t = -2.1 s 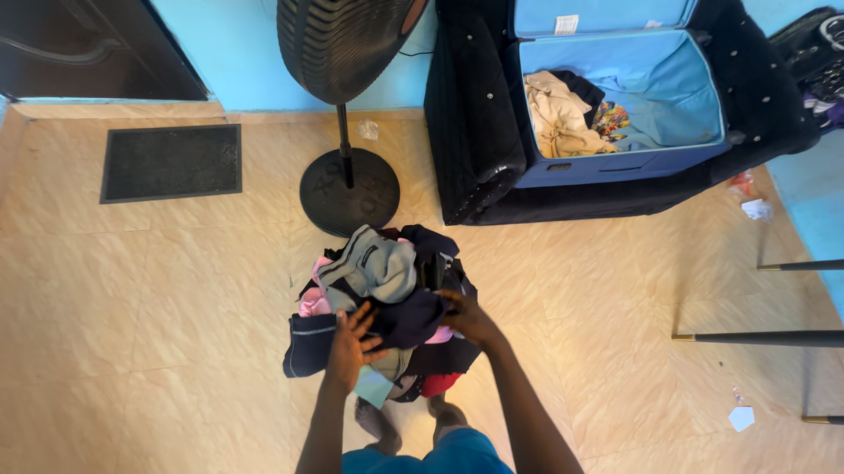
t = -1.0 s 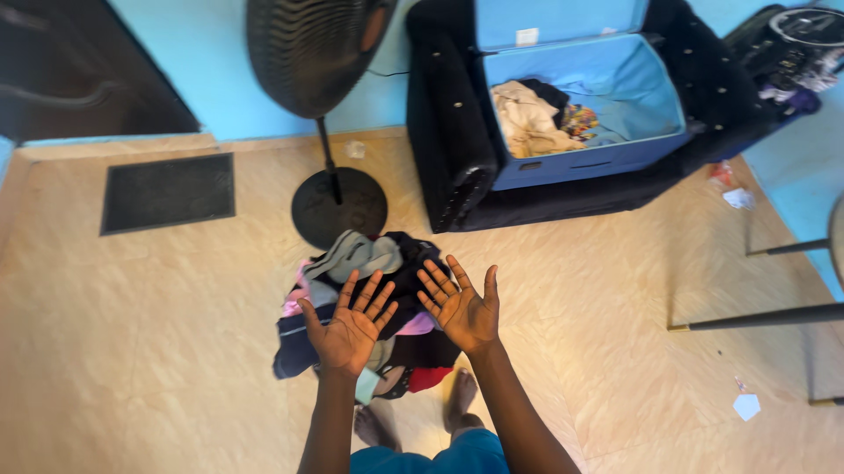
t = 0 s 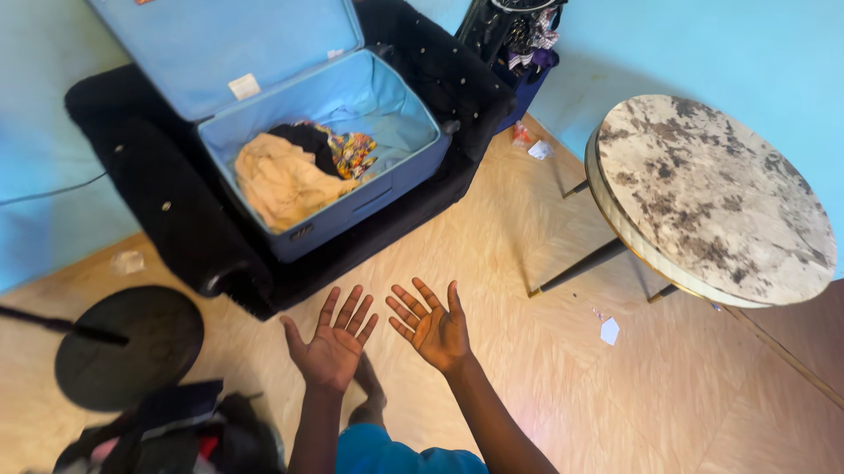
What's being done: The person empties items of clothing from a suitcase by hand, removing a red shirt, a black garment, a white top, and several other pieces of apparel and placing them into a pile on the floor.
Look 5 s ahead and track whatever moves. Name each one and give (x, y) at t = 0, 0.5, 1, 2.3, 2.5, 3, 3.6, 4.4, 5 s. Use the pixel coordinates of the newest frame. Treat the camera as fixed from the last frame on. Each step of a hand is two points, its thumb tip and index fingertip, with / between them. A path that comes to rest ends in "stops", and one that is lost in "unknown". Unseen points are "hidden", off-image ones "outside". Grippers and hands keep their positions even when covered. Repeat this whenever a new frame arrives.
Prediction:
tan beige garment: (283, 182) (283, 182) (283, 182) (381, 112) (404, 103) (322, 92) (337, 104) (427, 274) outside
left hand: (280, 318)/(340, 288) (292, 202)/(338, 193) (265, 171)/(302, 169) (281, 131)/(320, 118) (259, 82)/(309, 73) (195, 58)/(258, 35) (200, 68)/(271, 24) (316, 347)/(361, 234) outside
right hand: (457, 281)/(413, 277) (420, 169)/(386, 177) (367, 159)/(350, 174) (422, 65)/(387, 68) (480, 32)/(433, 22) (451, 54)/(382, 55) (472, 70)/(382, 59) (566, 214)/(463, 202) (527, 403)/(362, 460)

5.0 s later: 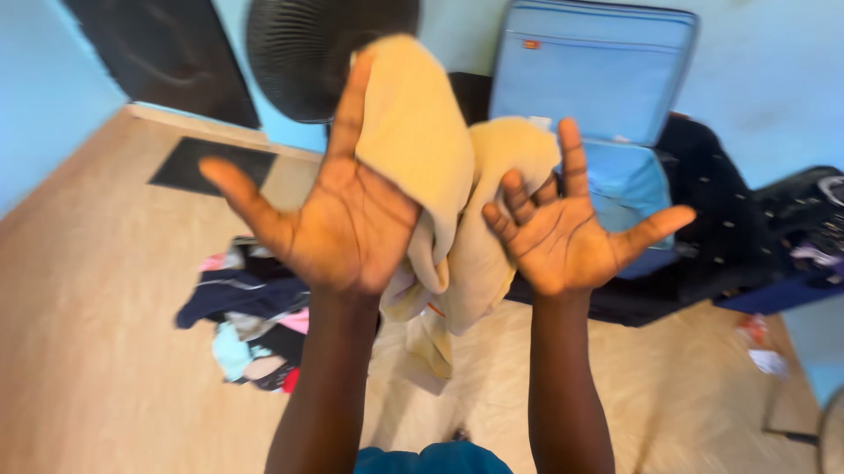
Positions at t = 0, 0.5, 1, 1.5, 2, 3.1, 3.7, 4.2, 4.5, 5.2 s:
tan beige garment: (442, 191) (179, 189) (200, 244) (245, 276) (258, 261) (258, 261) (258, 261) (258, 261) (258, 261) hidden
left hand: (200, 176)/(368, 61) outside (11, 228)/(119, 176) (126, 291)/(199, 292) (105, 216)/(174, 215) (152, 235)/(216, 238) (255, 227)/(314, 232) (425, 222)/(465, 239) (464, 196)/(496, 215) (513, 142)/(535, 156)
right hand: (684, 210)/(560, 136) (386, 177)/(269, 115) (282, 232)/(248, 227) (258, 309)/(254, 316) (292, 274)/(283, 266) (292, 283)/(282, 270) (380, 291)/(354, 265) (556, 313)/(521, 281) (598, 284)/(558, 262) (608, 184)/(570, 180)

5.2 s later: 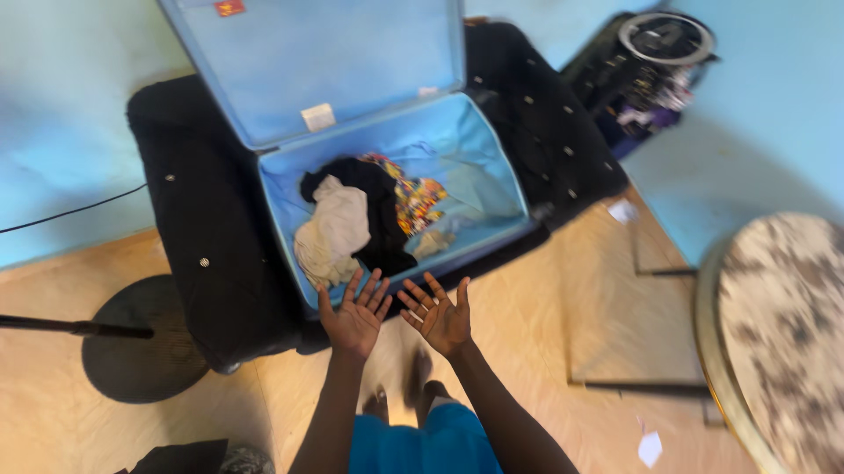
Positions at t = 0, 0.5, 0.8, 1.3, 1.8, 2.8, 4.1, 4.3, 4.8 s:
off-white top: (332, 230) (332, 230) (347, 232) (345, 243) (392, 225) (343, 301) outside outside hidden
left hand: (318, 287)/(363, 269) (319, 236)/(348, 227) (313, 238)/(334, 230) (307, 285)/(325, 282) (340, 246)/(340, 237) (84, 378)/(174, 206) unknown
right hand: (470, 280)/(424, 274) (400, 209)/(385, 226) (368, 205)/(364, 212) (372, 236)/(368, 238) (448, 207)/(427, 198) (654, 240)/(538, 149) outside outside unknown

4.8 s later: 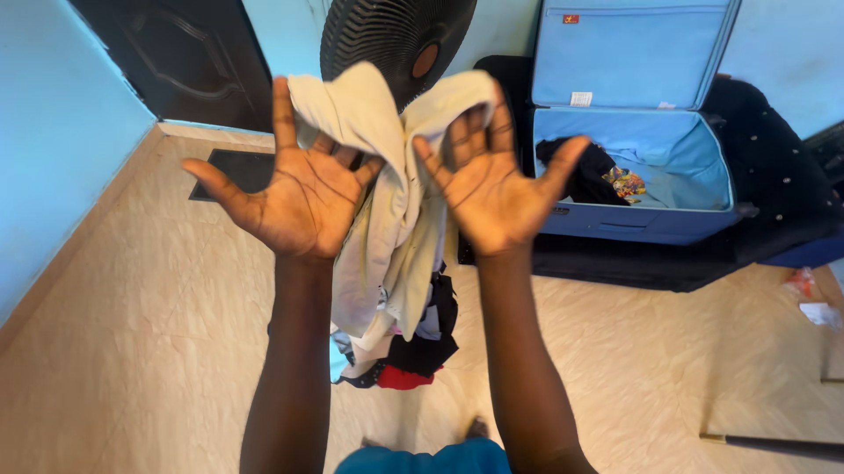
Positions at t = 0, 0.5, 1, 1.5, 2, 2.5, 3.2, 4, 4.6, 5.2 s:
off-white top: (389, 184) (354, 254) (354, 231) (351, 226) (358, 237) (408, 222) (408, 222) hidden hidden hidden
black garment: (589, 172) (589, 172) (589, 172) (589, 172) (589, 172) (589, 172) (589, 172) (589, 172) (589, 172) (583, 146)
left hand: (183, 181)/(283, 84) (283, 249)/(326, 235) (291, 243)/(327, 235) (302, 216)/(343, 232) (279, 225)/(322, 242) (357, 192)/(405, 198) (597, 178)/(627, 202) (632, 115)/(652, 134) (610, 100)/(619, 116) (590, 108)/(590, 124)
right hand: (589, 148)/(495, 95) (412, 235)/(390, 237) (401, 238)/(401, 232) (386, 259)/(400, 248) (394, 270)/(397, 267) (506, 251)/(477, 240) (702, 252)/(668, 238) (707, 163)/(677, 162) (653, 127)/(628, 140) (597, 155)/(587, 165)

